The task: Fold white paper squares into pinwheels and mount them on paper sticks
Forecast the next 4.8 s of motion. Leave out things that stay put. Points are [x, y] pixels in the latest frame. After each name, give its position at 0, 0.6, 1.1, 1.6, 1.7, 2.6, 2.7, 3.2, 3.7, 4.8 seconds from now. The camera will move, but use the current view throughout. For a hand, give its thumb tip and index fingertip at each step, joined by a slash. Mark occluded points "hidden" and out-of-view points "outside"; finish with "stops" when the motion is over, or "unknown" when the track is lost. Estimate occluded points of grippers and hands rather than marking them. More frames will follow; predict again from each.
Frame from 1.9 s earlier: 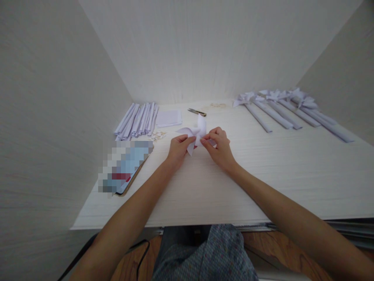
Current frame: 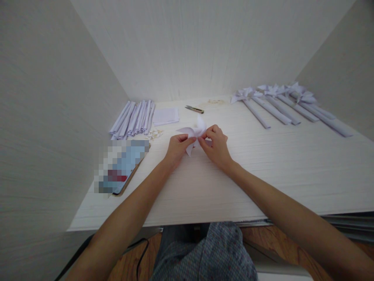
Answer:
white paper pinwheel: [196, 136] [196, 136] [199, 137] [199, 137] [199, 136] [194, 132] [195, 133] [193, 132] [196, 132] [201, 161]
left hand: [199, 138]/[195, 142] [198, 139]/[196, 143] [198, 141]/[197, 145] [197, 140]/[200, 140] [197, 139]/[200, 140] [190, 136]/[192, 141] [190, 136]/[192, 141] [190, 136]/[191, 140] [192, 134]/[193, 137] [192, 158]/[199, 156]
right hand: [200, 138]/[202, 143] [200, 137]/[204, 140] [200, 139]/[210, 125] [200, 139]/[209, 125] [200, 139]/[210, 125] [208, 116]/[209, 117] [204, 112]/[205, 113] [191, 106]/[193, 109] [190, 110]/[190, 112] [159, 135]/[157, 133]

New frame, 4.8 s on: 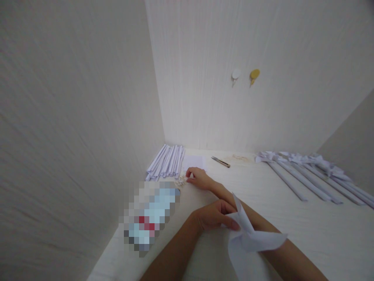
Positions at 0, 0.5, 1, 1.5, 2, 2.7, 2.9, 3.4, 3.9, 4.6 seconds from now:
white paper pinwheel: [248, 236] [246, 235] [242, 224] [240, 213] [225, 190] [221, 184] [222, 185] [228, 188] stops
small thin wooden pin: hidden [185, 178] [193, 167] [229, 182] [243, 189] [240, 194] [238, 193] [236, 195] [234, 195] [232, 195]
left hand: [241, 230]/[242, 225] [239, 230]/[241, 226] [235, 221]/[237, 217] [235, 213]/[235, 209] [221, 190]/[222, 187] [219, 186]/[219, 187] [220, 188]/[220, 188] [225, 193]/[225, 197] stops
right hand: [188, 181]/[186, 178] [187, 180]/[184, 180] [193, 169]/[193, 170] [232, 180]/[229, 180] [250, 191]/[248, 189] [245, 191]/[244, 191] [240, 194]/[241, 192] [239, 195]/[235, 200] [236, 194]/[234, 199] [235, 195]/[234, 203]

